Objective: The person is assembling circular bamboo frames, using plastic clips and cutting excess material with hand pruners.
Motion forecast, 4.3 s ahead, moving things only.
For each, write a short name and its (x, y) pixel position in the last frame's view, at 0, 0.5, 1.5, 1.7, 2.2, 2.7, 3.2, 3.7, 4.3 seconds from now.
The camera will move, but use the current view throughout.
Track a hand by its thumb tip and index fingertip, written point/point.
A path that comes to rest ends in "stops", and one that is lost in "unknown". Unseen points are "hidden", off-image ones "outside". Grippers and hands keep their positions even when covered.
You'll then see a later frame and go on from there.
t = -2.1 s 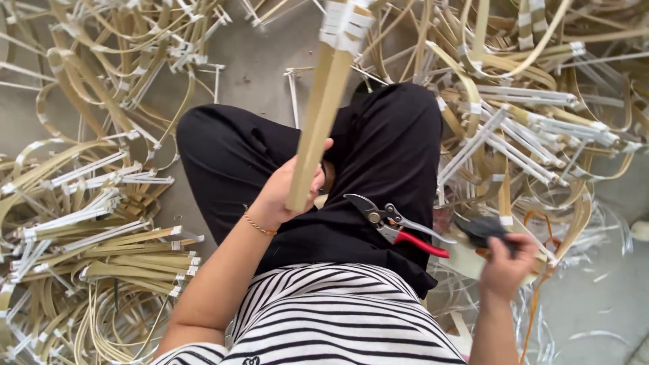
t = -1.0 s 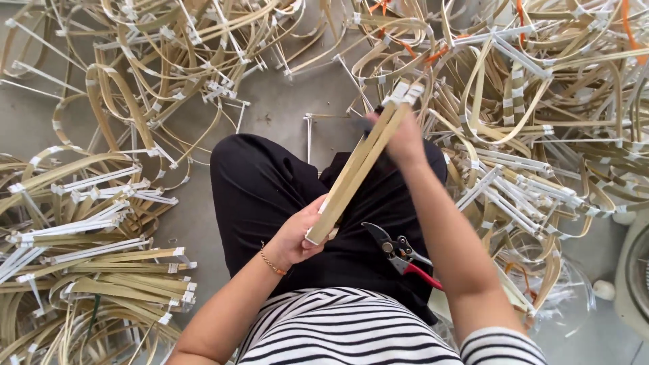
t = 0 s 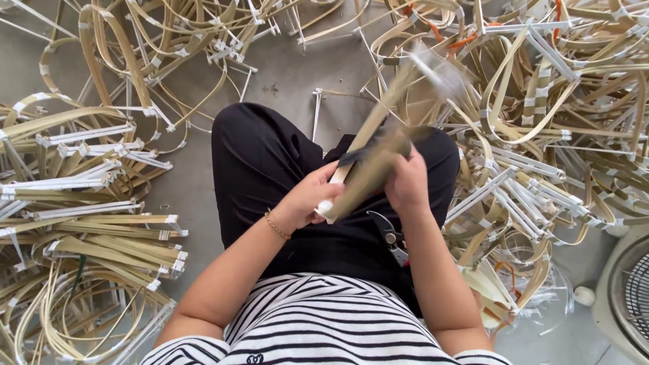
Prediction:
dark crumpled cloth: (377, 150) (347, 161) (357, 141) (369, 135) (364, 138) (364, 139) (530, 168) (533, 175) (533, 175)
U-shaped bamboo frame with white crossbars: (385, 137) (370, 122) (394, 127) (389, 152) (385, 152) (348, 190) (370, 120) (408, 125) (375, 178)
left hand: (343, 185)/(354, 167) (348, 181)/(352, 173) (338, 176)/(350, 169) (336, 189)/(350, 176) (339, 183)/(347, 179) (336, 180)/(343, 175) (336, 151)/(337, 145) (334, 173)/(338, 163) (319, 153)/(324, 139)
right hand: (379, 154)/(379, 138) (351, 156)/(379, 117) (354, 141)/(359, 133) (366, 132)/(372, 123) (361, 138)/(373, 132) (384, 140)/(401, 120) (462, 187)/(485, 164) (450, 186)/(455, 166) (409, 215)/(415, 178)

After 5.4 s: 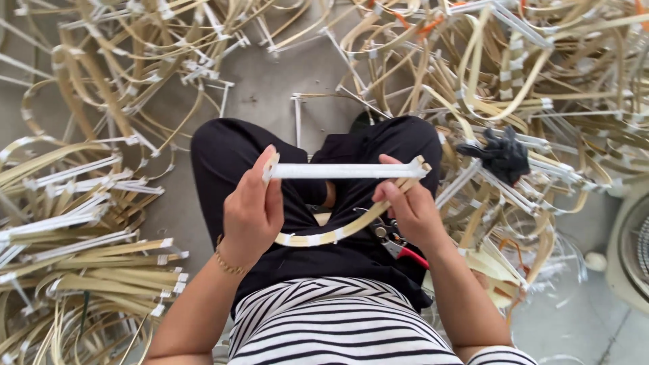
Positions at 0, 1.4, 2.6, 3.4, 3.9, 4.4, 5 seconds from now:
red-handled pruning shears: (390, 241) (415, 211) (429, 182) (402, 193) (380, 204) (392, 211) (387, 199)
U-shaped bamboo frame with white crossbars: (340, 198) (300, 283) (287, 281) (302, 277) (306, 276) (308, 274) (320, 259)
left hand: (276, 174)/(267, 149) (331, 196)/(345, 176) (365, 232)/(369, 222) (332, 189)/(343, 176) (336, 191)/(350, 172) (347, 184)/(357, 184) (355, 185)/(361, 190)
right hand: (390, 184)/(380, 176) (409, 243)/(402, 221) (425, 243)/(381, 191) (395, 238)/(397, 206) (386, 244)/(392, 209) (394, 256)/(392, 199) (387, 233)/(389, 208)

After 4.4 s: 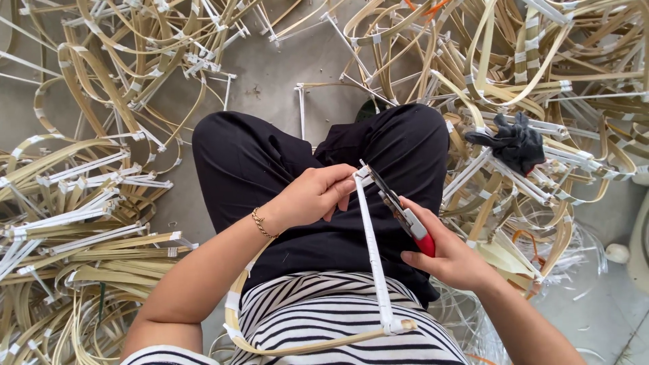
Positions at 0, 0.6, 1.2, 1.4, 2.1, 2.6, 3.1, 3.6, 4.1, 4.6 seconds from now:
red-handled pruning shears: (400, 211) (397, 198) (391, 241) stops
U-shaped bamboo frame with white crossbars: (314, 274) (328, 258) hidden hidden hidden hidden hidden hidden hidden hidden
U-shaped bamboo frame with white crossbars: (517, 51) (517, 51) (517, 51) (515, 49) (347, 132) (359, 163) (362, 172) (302, 231) (241, 256) (245, 275)
left hand: (354, 183)/(364, 184) (363, 184)/(369, 188) (152, 54)/(148, 54) (254, 131)/(250, 122) (280, 124)/(308, 137) (271, 154)/(290, 178) (267, 181)/(291, 197) (347, 153)/(362, 147) (330, 188)/(346, 168) (380, 235)/(392, 226)
right hand: (402, 257)/(400, 199) (397, 232)/(399, 207) (435, 211)/(438, 185) (470, 112)/(477, 103) (355, 215)/(349, 197) (394, 179)/(403, 147) (405, 178)/(412, 147) (346, 211)/(349, 176) (345, 265)/(356, 257) (343, 288)/(357, 275)

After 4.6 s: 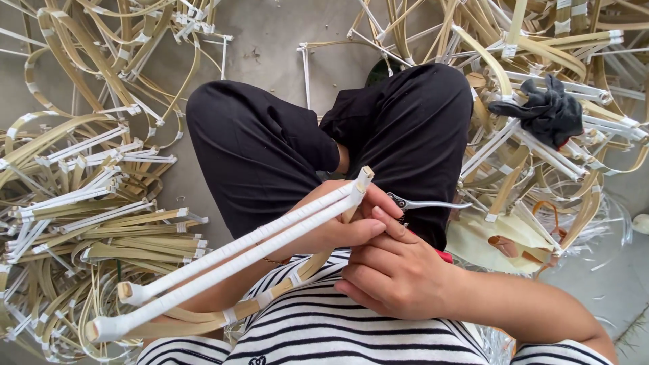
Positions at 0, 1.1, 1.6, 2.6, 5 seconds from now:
U-shaped bamboo frame with white crossbars: (233, 269) (235, 274) (235, 271) (316, 278) (278, 218)
left hand: (380, 226)/(394, 215) (379, 226)/(391, 221) (380, 225)/(390, 220) (365, 199)/(384, 194) (356, 206)/(351, 203)
right hand: (339, 283)/(354, 269) (339, 286)/(354, 273) (340, 288)/(353, 275) (355, 258)/(354, 247) unknown

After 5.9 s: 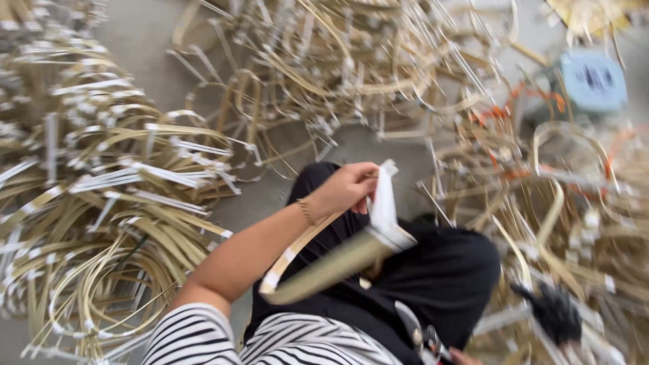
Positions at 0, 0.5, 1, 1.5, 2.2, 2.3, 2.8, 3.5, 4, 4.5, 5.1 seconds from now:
red-handled pruning shears: hidden (441, 317) (435, 317) (425, 308) (414, 322) (412, 330) stops
U-shaped bamboo frame with white crossbars: (345, 238) (331, 316) (336, 314) (339, 315) (395, 212) (415, 219) (489, 283) (315, 111) stops
U-shaped bamboo frame with white crossbars: (512, 279) (512, 279) (512, 279) (512, 279) (512, 279) (512, 279) (512, 279) (529, 256) (556, 228) (504, 222) (454, 233)
left hand: (379, 186)/(385, 185) (416, 262)/(427, 263) (416, 272)/(424, 278) (407, 272)/(415, 276) (412, 146)/(421, 149) (418, 133)/(428, 133) (423, 216)/(445, 195) (363, 129)/(360, 122) (372, 203)/(375, 199) (448, 221)/(453, 216) (410, 194)/(411, 191)

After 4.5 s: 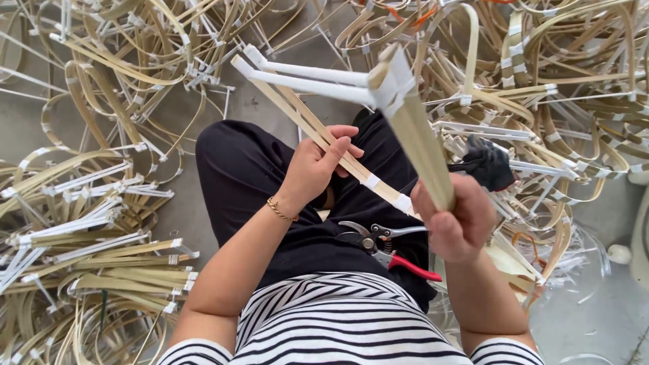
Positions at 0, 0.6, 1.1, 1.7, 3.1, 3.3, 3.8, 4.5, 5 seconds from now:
U-shaped bamboo frame with white crossbars: (360, 132) (336, 165) (353, 173) (228, 77) hidden hidden hidden hidden hidden
U-shaped bamboo frame with white crossbars: (461, 53) (461, 53) (461, 53) (461, 53) (364, 133) (336, 158) (346, 161) (335, 158) (327, 167)
left hand: (346, 142)/(354, 131) (294, 137)/(297, 132) (302, 210)/(302, 175) (165, 92)/(160, 72) (274, 150)/(302, 156) (292, 162)/(300, 158) (297, 174)/(303, 164) (298, 174)/(310, 174) (274, 144)/(261, 115)
right hand: (447, 216)/(432, 181) (387, 226)/(389, 193) (392, 176)/(384, 157) (407, 174)/(404, 154) (421, 161)/(418, 152) (394, 171)/(398, 151) (377, 207)/(387, 168) (370, 219)/(387, 180) (378, 197)/(382, 162)

